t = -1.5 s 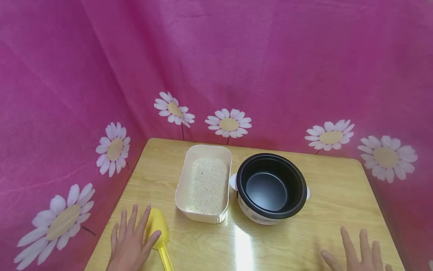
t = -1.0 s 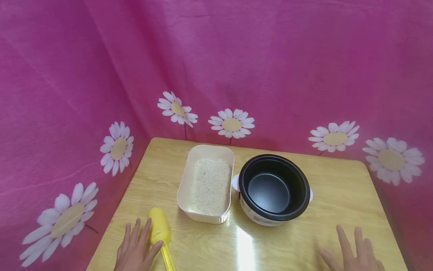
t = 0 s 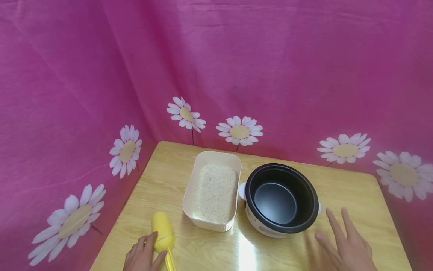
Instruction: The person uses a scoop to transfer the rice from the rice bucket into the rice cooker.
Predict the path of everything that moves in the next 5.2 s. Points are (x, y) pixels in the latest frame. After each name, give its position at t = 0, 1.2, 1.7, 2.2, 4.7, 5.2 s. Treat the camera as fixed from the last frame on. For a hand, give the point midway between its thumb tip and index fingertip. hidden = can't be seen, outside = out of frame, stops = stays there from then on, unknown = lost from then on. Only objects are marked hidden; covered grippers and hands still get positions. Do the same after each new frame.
left hand: (168, 238) (171, 253) unknown
right hand: (321, 215) (315, 201) (316, 202) (322, 199) (312, 193) (312, 194)

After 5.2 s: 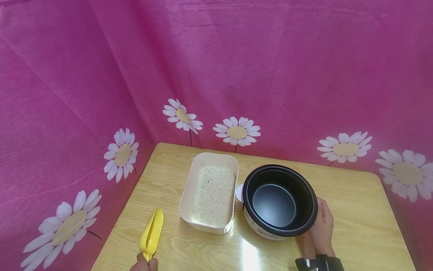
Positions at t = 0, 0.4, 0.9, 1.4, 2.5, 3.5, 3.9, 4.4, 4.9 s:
yellow plastic scoop: hidden hidden (160, 228) (158, 216) (180, 204) (195, 194) (199, 192) (201, 195) (203, 200)

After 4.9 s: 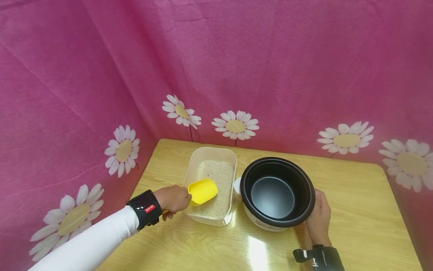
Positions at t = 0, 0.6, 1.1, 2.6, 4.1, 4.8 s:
yellow plastic scoop: (200, 193) (204, 191) (208, 188) (215, 184) (216, 180) (220, 178)
left hand: (191, 200) (197, 198) (203, 198) (212, 191) stops

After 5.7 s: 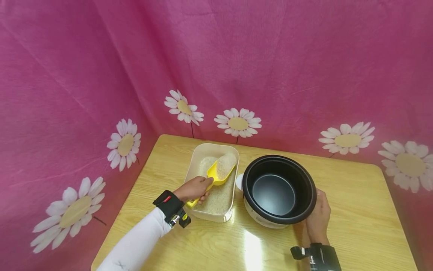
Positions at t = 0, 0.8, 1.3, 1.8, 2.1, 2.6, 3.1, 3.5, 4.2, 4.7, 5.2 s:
yellow plastic scoop: (221, 170) (214, 169) (211, 170) (210, 168) (211, 168) (216, 166) (230, 165) (246, 168) (263, 173) (267, 176) (269, 179)
left hand: (214, 184) (208, 185) (206, 188) (204, 188) (205, 188) (209, 187) (223, 185) (236, 186) (248, 187) (251, 188) (252, 190)

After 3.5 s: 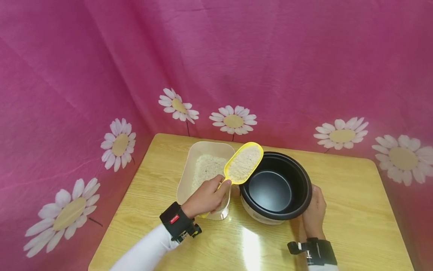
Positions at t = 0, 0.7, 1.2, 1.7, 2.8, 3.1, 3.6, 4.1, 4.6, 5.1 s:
yellow plastic scoop: (242, 166) (258, 170) (262, 173) (264, 176) (265, 170) (266, 167) (265, 163) (267, 166) (258, 161) (233, 151)
left hand: (232, 184) (244, 184) (247, 186) (248, 188) (248, 181) (250, 178) (249, 174) (250, 174) (241, 173) (220, 167)

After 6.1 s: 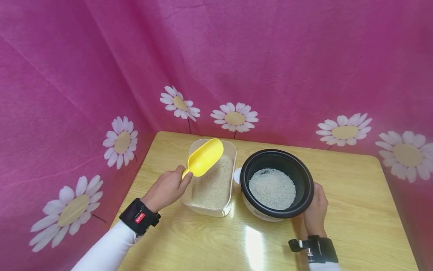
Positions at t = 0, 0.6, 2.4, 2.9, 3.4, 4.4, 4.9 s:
yellow plastic scoop: (203, 160) (200, 168) hidden hidden (210, 181) (211, 178) (213, 177)

